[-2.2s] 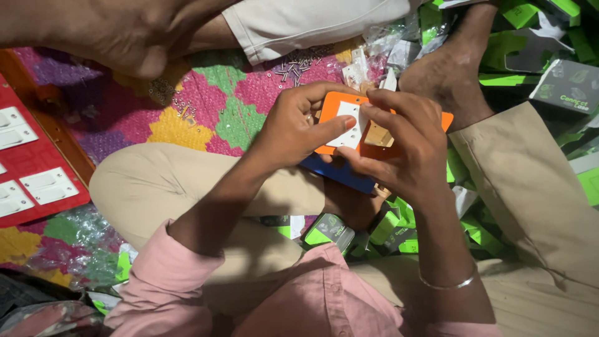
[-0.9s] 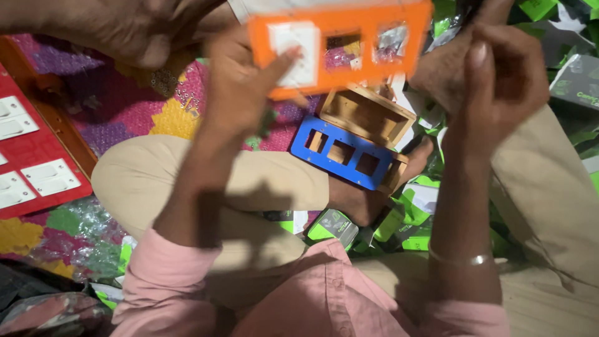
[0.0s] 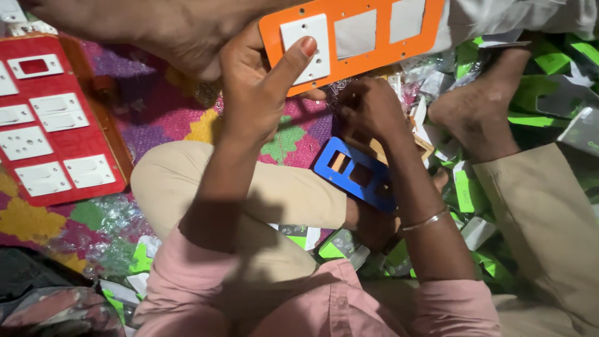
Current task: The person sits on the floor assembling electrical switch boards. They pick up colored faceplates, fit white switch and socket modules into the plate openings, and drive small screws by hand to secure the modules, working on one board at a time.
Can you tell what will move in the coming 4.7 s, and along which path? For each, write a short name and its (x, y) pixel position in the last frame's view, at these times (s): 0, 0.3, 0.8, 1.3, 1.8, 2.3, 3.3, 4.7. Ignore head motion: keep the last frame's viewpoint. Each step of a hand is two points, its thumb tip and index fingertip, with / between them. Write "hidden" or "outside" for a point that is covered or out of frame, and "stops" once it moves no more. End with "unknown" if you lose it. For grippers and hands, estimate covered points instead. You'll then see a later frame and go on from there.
orange faceplate: (352, 36) (354, 37) (382, 51) (394, 47) (390, 48) (388, 53) (346, 28) (378, 42)
white socket module: (305, 49) (308, 50) (339, 67) (353, 71) (356, 74) (362, 75) (305, 46) (339, 63)
small metal screw: hidden hidden hidden (361, 71) (361, 77) (342, 59) (301, 23) (337, 44)
left hand: (308, 41)/(311, 27) (310, 44)/(313, 32) (341, 69)/(342, 45) (349, 81)/(356, 49) (352, 86)/(357, 50) (359, 90)/(366, 51) (304, 38)/(307, 22) (339, 63)/(339, 50)
right hand: (333, 108)/(334, 95) (336, 107)/(333, 95) (381, 110)/(391, 99) (368, 80)/(371, 68) (370, 82)/(370, 67) (367, 81)/(378, 63) (357, 111)/(358, 104) (351, 104)/(353, 93)

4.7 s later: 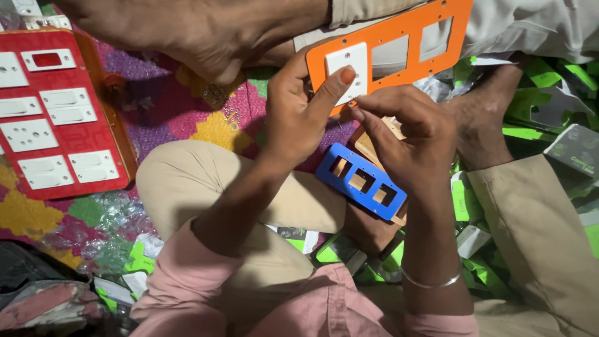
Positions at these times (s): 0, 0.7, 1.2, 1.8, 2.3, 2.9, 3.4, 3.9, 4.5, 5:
orange faceplate: (386, 54) (364, 37) (358, 36) (354, 32) (380, 47) (387, 51) (389, 57) (425, 77) (443, 75) (416, 33)
white socket module: (347, 73) (326, 55) (322, 54) (317, 49) (342, 66) (348, 70) (354, 75) (383, 88) (399, 96) (377, 74)
small metal screw: (346, 54) (324, 35) (317, 35) (313, 29) (341, 50) (348, 55) (355, 60) (382, 67) hidden hidden
small metal screw: hidden hidden hidden hidden (364, 114) (352, 94) hidden hidden hidden hidden
left hand: (348, 73)/(347, 60) (326, 52)/(328, 32) (323, 51)/(323, 34) (315, 46)/(315, 28) (340, 68)/(341, 44) (348, 72)/(349, 52) (352, 74)/(354, 45) (380, 116)/(360, 36) (371, 116)/(412, 103) (370, 102)/(380, 76)
right hand: (357, 113)/(359, 102) (380, 118)/(381, 111) (384, 109)/(385, 100) (346, 113)/(346, 110) (370, 122)/(381, 115) (355, 104)/(362, 94) (360, 101)/(404, 79) (452, 88)/(445, 77) (477, 66)/(474, 62) (440, 13)/(431, 31)

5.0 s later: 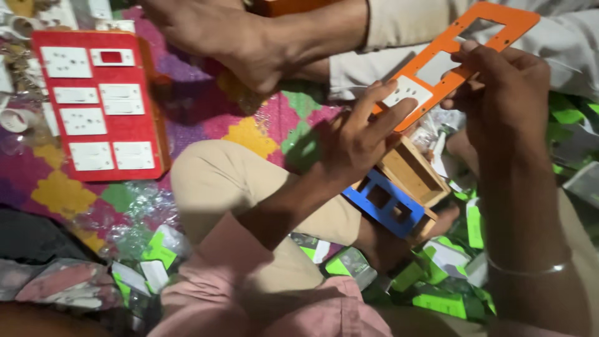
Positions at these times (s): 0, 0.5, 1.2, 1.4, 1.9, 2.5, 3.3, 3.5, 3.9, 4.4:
orange faceplate: (447, 62) (379, 16) (285, 27) (334, 13) outside (411, 7) (403, 12) (406, 14) (412, 14) (417, 15)
white socket module: (406, 96) (362, 51) (288, 23) (312, 25) (344, 52) (363, 68) (359, 67) (361, 68) (364, 70) (365, 71)
left hand: (397, 122)/(410, 98) (358, 77)/(341, 37) (282, 56)/(244, 4) (305, 60)/(271, 12) (341, 74)/(322, 36) (358, 89)/(341, 52) (358, 91)/(339, 52) (359, 90)/(340, 53) stops
right hand: (471, 46)/(462, 61) (444, 29)/(427, 16) (251, 114)/(248, 103) (255, 113)/(254, 103) (375, 112)/(384, 102) (380, 93)/(389, 77) (372, 88)/(385, 76) (376, 87)/(387, 77) (379, 94)/(389, 79) (376, 92)/(389, 82)

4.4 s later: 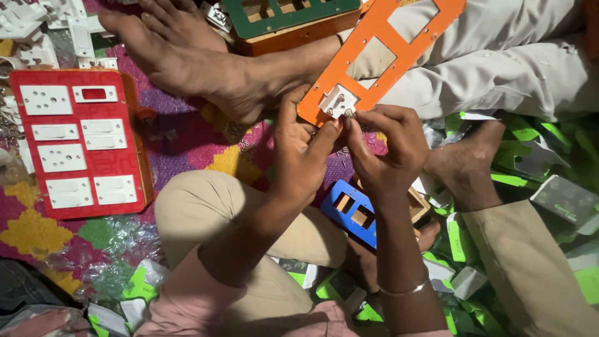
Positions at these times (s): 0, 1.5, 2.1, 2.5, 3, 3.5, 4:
orange faceplate: (382, 51) (377, 56) (374, 57) (376, 59) (378, 60) (381, 63) (383, 64)

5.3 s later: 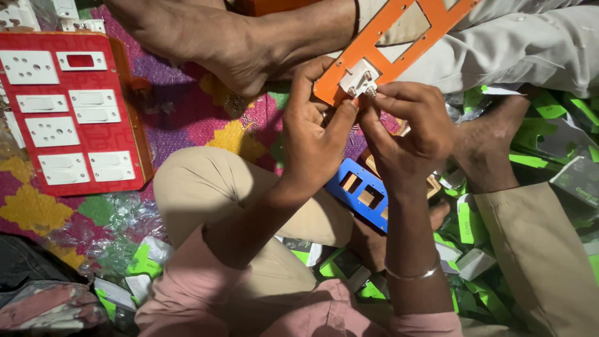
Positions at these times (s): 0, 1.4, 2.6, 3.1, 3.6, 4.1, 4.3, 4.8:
orange faceplate: (404, 28) (392, 25) (391, 24) (391, 22) (375, 23) (197, 30) (211, 35) (376, 10)
white socket module: (359, 79) (353, 74) (353, 73) (352, 72) (341, 60) (202, 21) (218, 23) (328, 52)
left hand: (350, 99)/(337, 62) (349, 99)/(329, 59) (347, 97)/(328, 55) (347, 95)/(329, 56) (333, 81)/(309, 45) (221, 35)/(156, 2) (234, 46)/(166, 6) (320, 77)/(307, 26)
right hand: (365, 104)/(381, 99) (363, 104)/(378, 87) (358, 105)/(375, 93) (358, 105)/(377, 82) (362, 107)/(371, 99) (256, 130)/(256, 120) (251, 126)/(251, 116) (337, 128)/(344, 123)

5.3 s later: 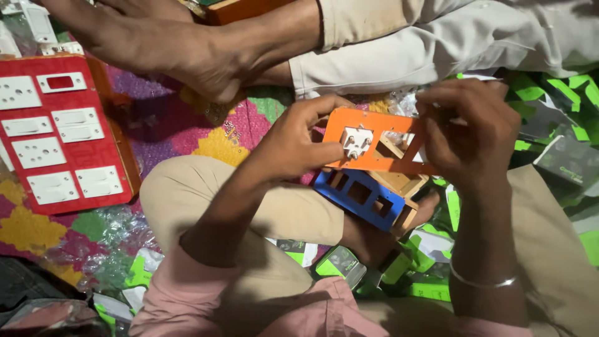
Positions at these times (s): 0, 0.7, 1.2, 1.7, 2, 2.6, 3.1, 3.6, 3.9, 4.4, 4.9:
orange faceplate: (388, 143) (331, 132) (342, 148) (348, 151) (343, 149) (339, 148) stops
white socket module: (356, 142) (330, 107) (344, 118) (352, 125) (349, 125) (344, 122) stops
small metal nut: hidden hidden (369, 112) (366, 121) (363, 122) (360, 124) (358, 118) stops
left hand: (342, 145)/(357, 119) (318, 86)/(345, 90) (336, 96)/(355, 99) (343, 101)/(358, 128) (342, 101)/(348, 126) (338, 96)/(343, 126) (333, 92)/(344, 117) (333, 93)/(345, 118) (332, 94)/(341, 117) (331, 93)/(340, 113) (335, 97)/(344, 116)
right hand: (428, 112)/(430, 101) (373, 129)/(375, 119) (376, 123)/(378, 112) (370, 127)/(375, 115) (368, 131)/(370, 117) (359, 135)/(370, 124) (351, 140)/(367, 123) (353, 140)/(368, 124) (351, 143)/(372, 115) (351, 139)/(369, 119) (350, 142)/(364, 124)

